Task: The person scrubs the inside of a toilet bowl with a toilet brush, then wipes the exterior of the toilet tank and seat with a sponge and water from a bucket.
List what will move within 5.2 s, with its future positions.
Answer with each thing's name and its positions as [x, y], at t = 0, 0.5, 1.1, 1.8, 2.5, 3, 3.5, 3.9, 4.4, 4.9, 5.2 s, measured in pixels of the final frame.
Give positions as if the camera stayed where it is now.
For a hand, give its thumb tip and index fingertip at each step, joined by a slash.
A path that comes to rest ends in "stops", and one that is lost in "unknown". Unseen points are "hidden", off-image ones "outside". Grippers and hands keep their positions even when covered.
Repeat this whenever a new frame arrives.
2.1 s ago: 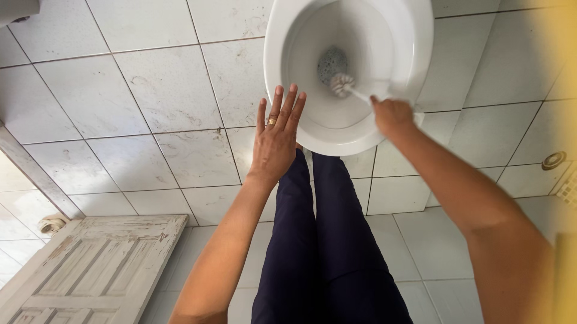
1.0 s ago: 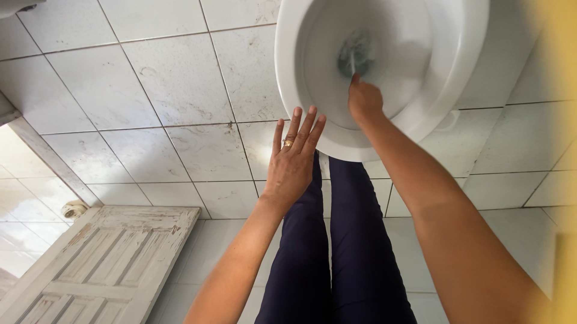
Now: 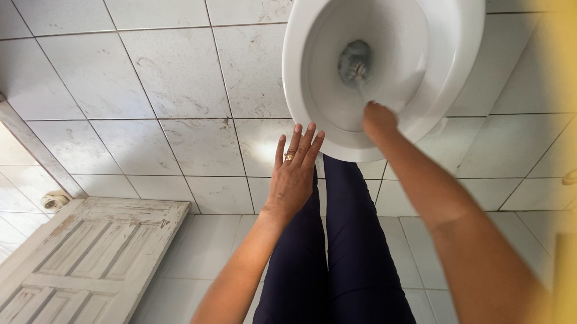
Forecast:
white toilet brush: [361, 83] [368, 69] [341, 73] [352, 55] [350, 63] [353, 57] [359, 65] [351, 57] [323, 78] [320, 74] [331, 108]
left hand: [303, 161]/[320, 131] [302, 161]/[319, 131] [302, 161]/[315, 132] [305, 163]/[316, 134] [306, 166]/[315, 138] [306, 167]/[315, 138] [305, 167]/[312, 136] [302, 165]/[308, 135] [302, 171]/[308, 143] stops
right hand: [369, 104]/[367, 95] [381, 91]/[381, 74] [338, 103]/[342, 92] [351, 79]/[351, 70] [354, 83]/[355, 79] [352, 73]/[353, 68] [367, 100]/[369, 75] [356, 82]/[356, 75] [332, 117]/[335, 97] [337, 111]/[335, 84] [351, 146]/[341, 118]

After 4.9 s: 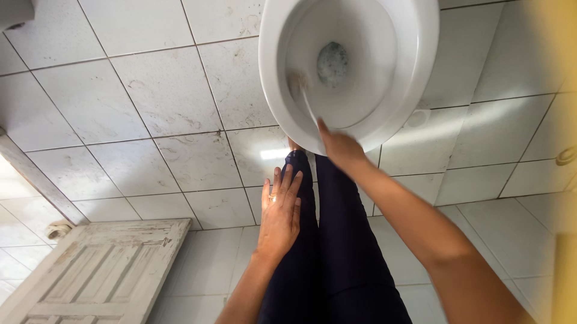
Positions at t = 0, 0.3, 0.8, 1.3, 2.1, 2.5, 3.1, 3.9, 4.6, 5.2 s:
white toilet brush: [307, 102] [320, 132] [389, 92] [356, 135] [358, 83] [362, 120] [390, 109] [393, 117] [329, 86] [313, 73]
left hand: [296, 198]/[299, 171] [297, 195]/[298, 169] [297, 199]/[296, 175] [285, 204]/[281, 181] [254, 187]/[254, 166] [258, 182]/[264, 163] [257, 164]/[263, 146] [255, 152]/[264, 131] [251, 148]/[261, 124] [258, 150]/[268, 129]
right hand: [326, 135]/[322, 111] [341, 167]/[330, 141] [409, 122]/[409, 116] [377, 155]/[379, 146] [361, 105]/[362, 93] [353, 146]/[341, 150] [380, 132]/[368, 138] [378, 140]/[364, 147] [320, 115]/[315, 121] [305, 107]/[312, 92]

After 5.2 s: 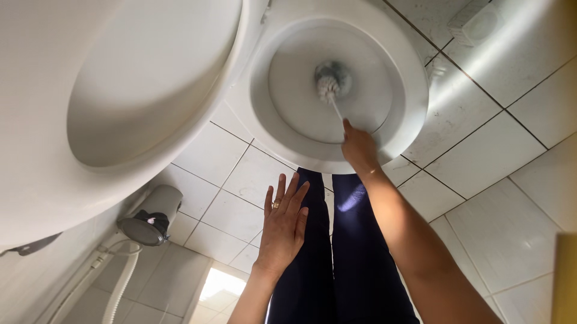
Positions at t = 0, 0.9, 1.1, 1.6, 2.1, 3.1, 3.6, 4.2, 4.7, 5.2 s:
white toilet brush: [334, 101] [290, 95] [314, 70] [320, 137] [362, 119] hidden hidden hidden hidden hidden
left hand: [306, 207]/[306, 183] [299, 208]/[298, 186] [296, 209]/[294, 189] [336, 176]/[350, 180] [365, 148]/[366, 151] [357, 116]/[354, 117] [340, 102]/[343, 104] [340, 124]/[342, 127] [342, 111]/[343, 113] [343, 116]/[344, 118]
right hand: [345, 133]/[344, 116] [294, 132]/[300, 114] [311, 105]/[316, 90] [341, 173]/[339, 152] [391, 156]/[381, 139] unknown

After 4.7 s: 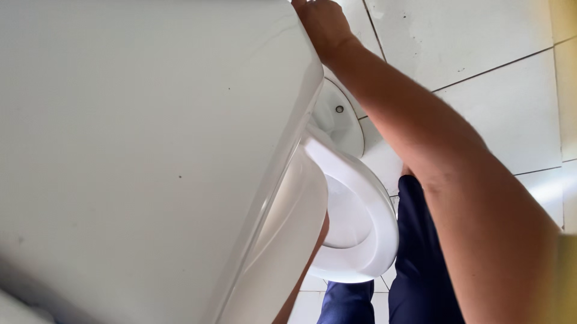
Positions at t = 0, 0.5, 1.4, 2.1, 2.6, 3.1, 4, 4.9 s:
white toilet brush: hidden hidden [356, 213] [344, 217] [340, 203] [344, 210] [350, 222] [344, 206]
left hand: [322, 212]/[325, 213] [324, 219]/[327, 219] [356, 230]/[362, 229] [341, 323]/[341, 300] outside outside outside outside

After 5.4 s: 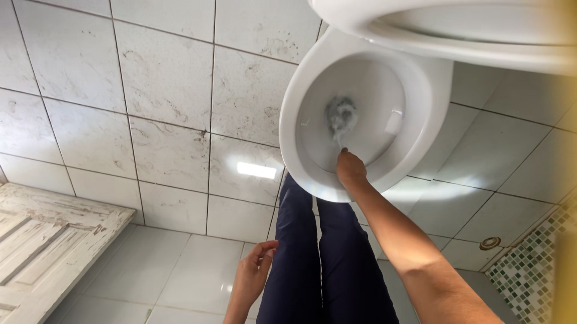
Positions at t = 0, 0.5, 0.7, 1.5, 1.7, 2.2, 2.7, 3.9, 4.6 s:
white toilet brush: [340, 135] [340, 124] [334, 129] [332, 135] [345, 119] [342, 124] [331, 137] [375, 82] [318, 123]
left hand: [270, 247]/[276, 242] [276, 250]/[281, 243] [275, 249]/[281, 243] [277, 248]/[282, 242] [273, 253]/[279, 247] [267, 252]/[274, 246] [268, 253]/[274, 247] [265, 260]/[272, 253] [270, 260]/[275, 253]
right hand: [345, 155]/[347, 150] [339, 149]/[340, 148] [338, 152]/[341, 147] [335, 153]/[340, 146] [343, 144]/[347, 135] [342, 151]/[349, 134] [335, 159]/[334, 153] [388, 110]/[388, 111] [333, 148]/[335, 138]

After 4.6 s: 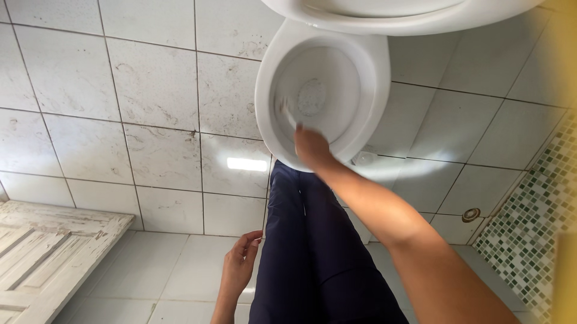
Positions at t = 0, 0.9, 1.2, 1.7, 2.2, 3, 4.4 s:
white toilet brush: [290, 115] [327, 120] [323, 121] [322, 128] [381, 182] [374, 165] [394, 136]
left hand: [255, 239]/[261, 234] [257, 241]/[262, 235] [256, 241]/[261, 235] [254, 237]/[257, 229] [265, 231]/[267, 224] [272, 223]/[272, 219] [288, 234]/[289, 217]
right hand: [307, 136]/[308, 127] [338, 136]/[338, 127] [337, 140]/[336, 131] [333, 151]/[331, 143] [373, 217]/[377, 204] [370, 175]/[372, 173] [338, 189]/[363, 153]

